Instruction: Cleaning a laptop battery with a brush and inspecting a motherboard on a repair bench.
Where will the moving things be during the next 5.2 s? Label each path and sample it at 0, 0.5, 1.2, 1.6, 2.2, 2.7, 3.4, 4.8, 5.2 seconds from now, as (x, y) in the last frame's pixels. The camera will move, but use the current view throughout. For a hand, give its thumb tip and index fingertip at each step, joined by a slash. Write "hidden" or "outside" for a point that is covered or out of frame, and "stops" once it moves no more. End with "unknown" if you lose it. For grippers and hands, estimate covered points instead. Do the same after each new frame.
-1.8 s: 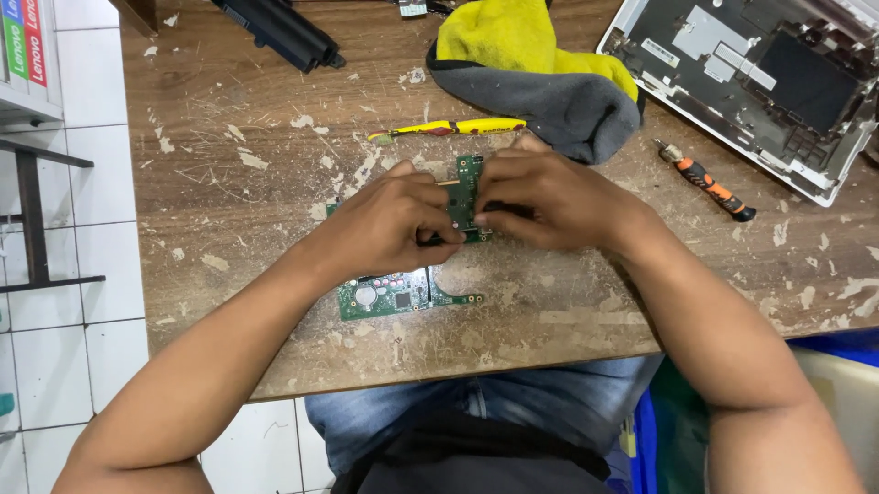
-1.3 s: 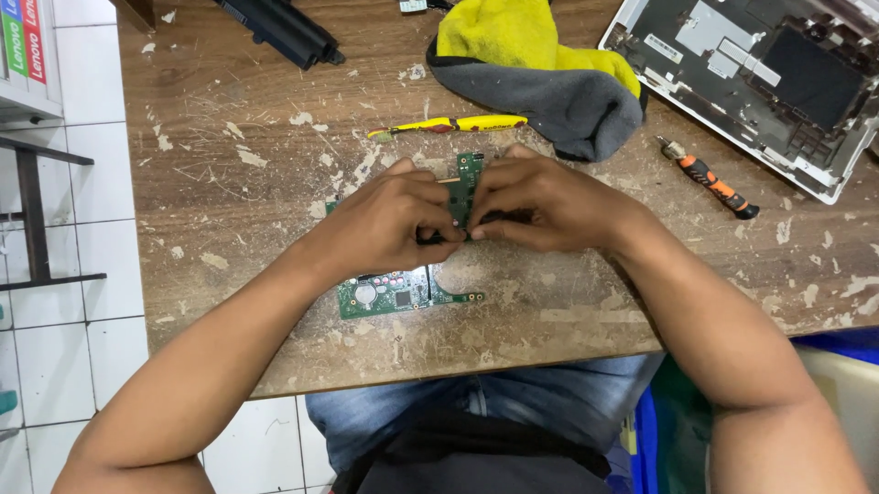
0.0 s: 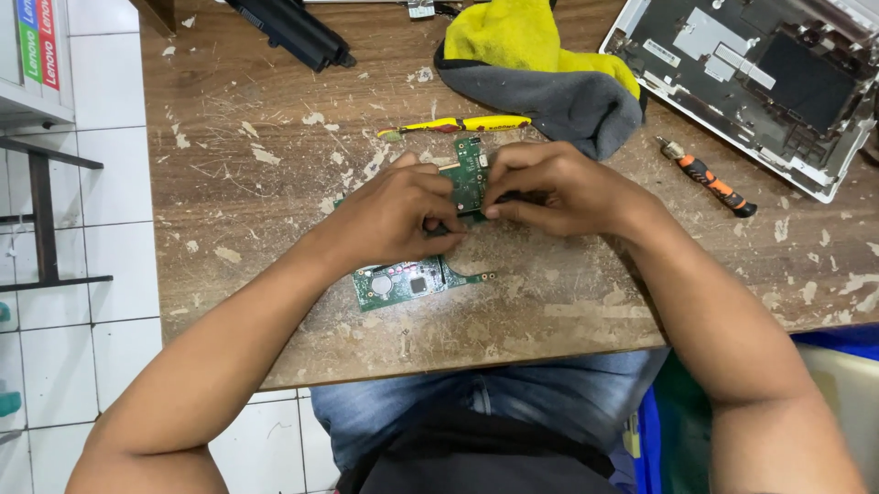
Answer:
left hand: (457, 242)/(456, 236) (457, 244)/(449, 173) (451, 245)/(454, 172) (452, 257)/(466, 181) (449, 260)/(469, 177) (452, 262)/(467, 174) (456, 261)/(468, 183) stops
right hand: (484, 213)/(476, 209) (476, 187)/(465, 187) (477, 201)/(479, 204) (468, 205)/(465, 203) (466, 201)/(462, 200) (470, 204)/(471, 205) (477, 213)/(480, 215) (467, 208)/(471, 211) (468, 213)/(474, 218)

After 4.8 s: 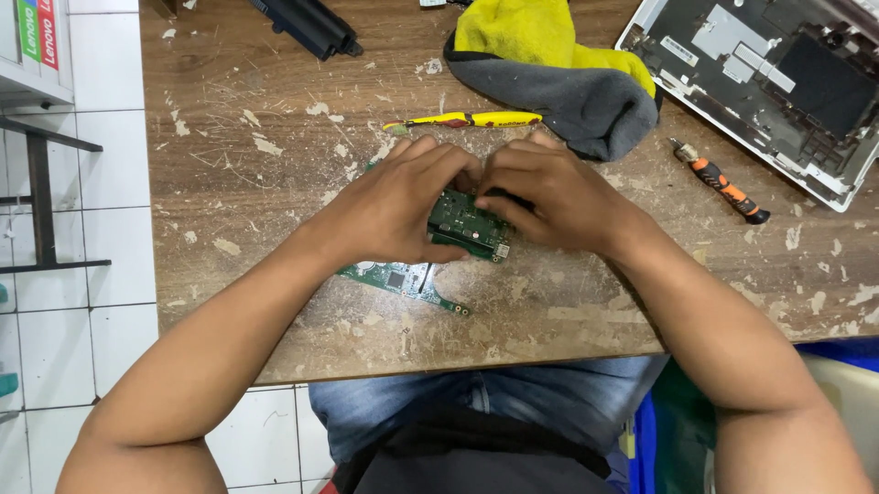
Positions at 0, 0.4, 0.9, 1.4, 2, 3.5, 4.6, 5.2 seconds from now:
right hand: (475, 206)/(478, 209) (475, 211)/(482, 216) (475, 219)/(481, 221) (482, 210)/(486, 214) (475, 227)/(478, 227) (478, 214)/(479, 214) stops

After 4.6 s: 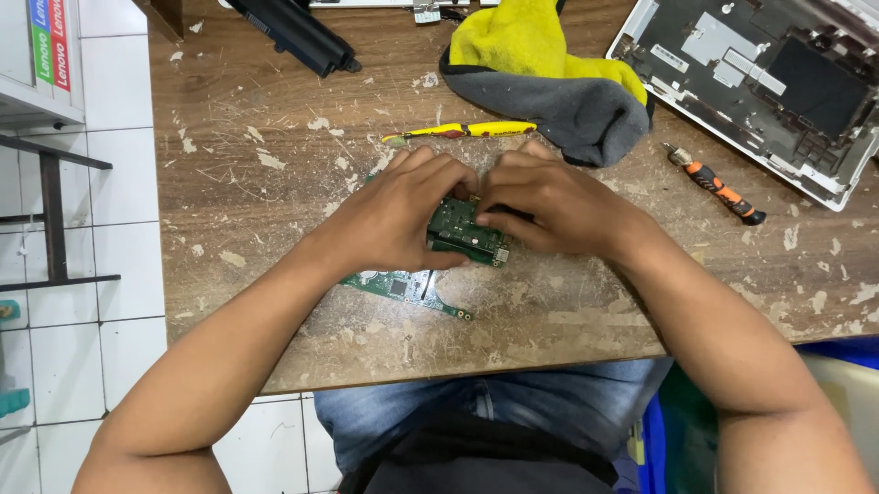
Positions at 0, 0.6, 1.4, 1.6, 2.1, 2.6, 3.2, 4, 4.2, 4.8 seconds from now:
green laptop motherboard: (431, 236) (431, 237) (431, 234) (432, 234) (430, 235) (423, 238) (433, 233) (449, 230) stops
left hand: (464, 263)/(472, 193) (462, 266)/(471, 195) (463, 263)/(470, 194) (463, 264)/(470, 193) (463, 266)/(471, 192) (405, 251)/(411, 177) (401, 255)/(414, 217) (423, 243)/(429, 217) (424, 244)/(432, 217) (425, 242)/(441, 193)
right hand: (474, 221)/(480, 223) (475, 217)/(480, 222) (475, 228)/(481, 227) (476, 207)/(480, 209) (473, 209)/(475, 209) (472, 205)/(476, 202) (470, 207)/(470, 203) (471, 218)/(472, 216) (476, 215)/(485, 216) (470, 221)/(470, 217)

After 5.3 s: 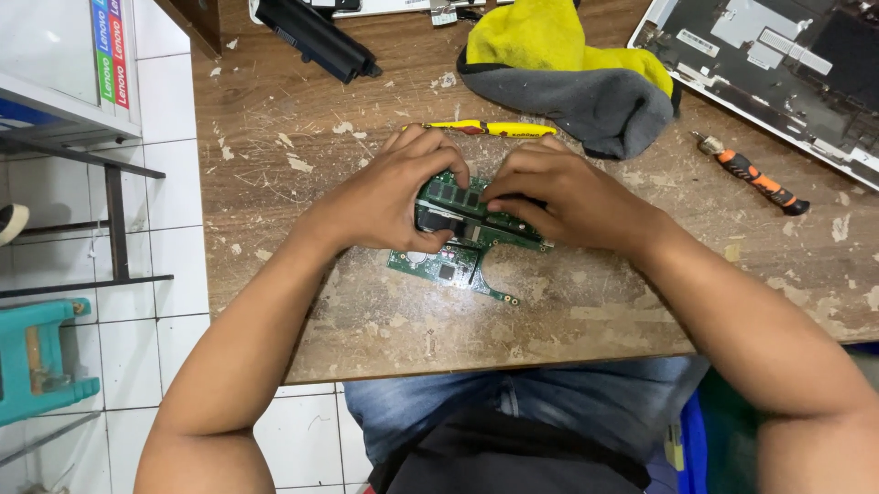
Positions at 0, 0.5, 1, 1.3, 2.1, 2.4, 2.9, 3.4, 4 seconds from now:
right hand: (488, 208)/(482, 204) (492, 193)/(496, 191) (493, 189)/(491, 189) (498, 177)/(499, 174) (497, 183)/(495, 179) (496, 195)/(501, 199) (490, 200)/(485, 196) stops

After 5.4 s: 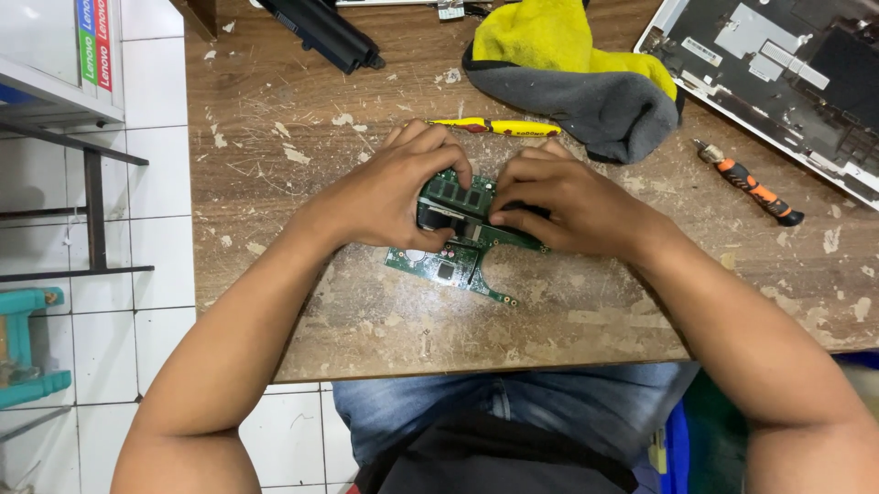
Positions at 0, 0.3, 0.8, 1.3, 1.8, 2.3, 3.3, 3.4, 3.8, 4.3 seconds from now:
right hand: (492, 217)/(492, 217) (496, 216)/(497, 218) (500, 210)/(498, 206) (505, 196)/(503, 192) (500, 215)/(497, 213) (504, 195)/(505, 189) (503, 201)/(501, 200) (503, 199)/(501, 194) (503, 204)/(500, 201) (515, 178)/(512, 175)

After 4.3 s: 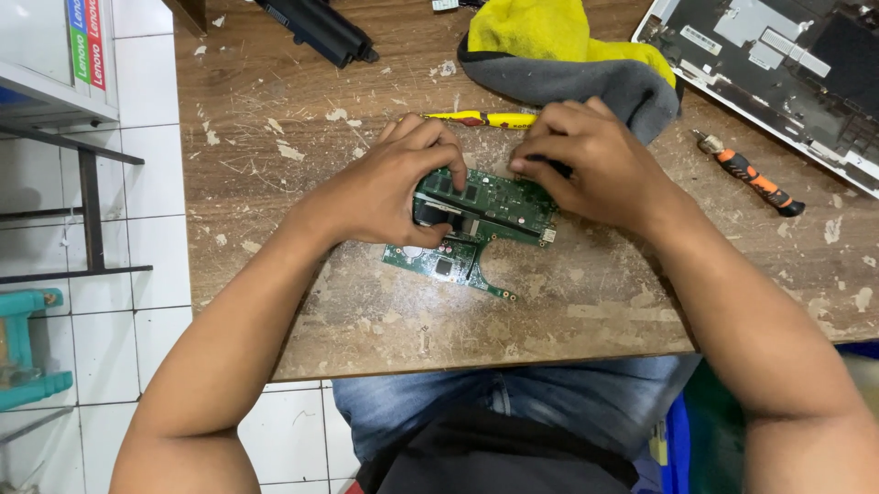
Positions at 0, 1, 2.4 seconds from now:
left hand: (441, 235)/(455, 192) (439, 234)/(455, 192) (425, 239)/(439, 145)
right hand: (512, 171)/(509, 169) (487, 214)/(483, 213) (502, 176)/(503, 171)

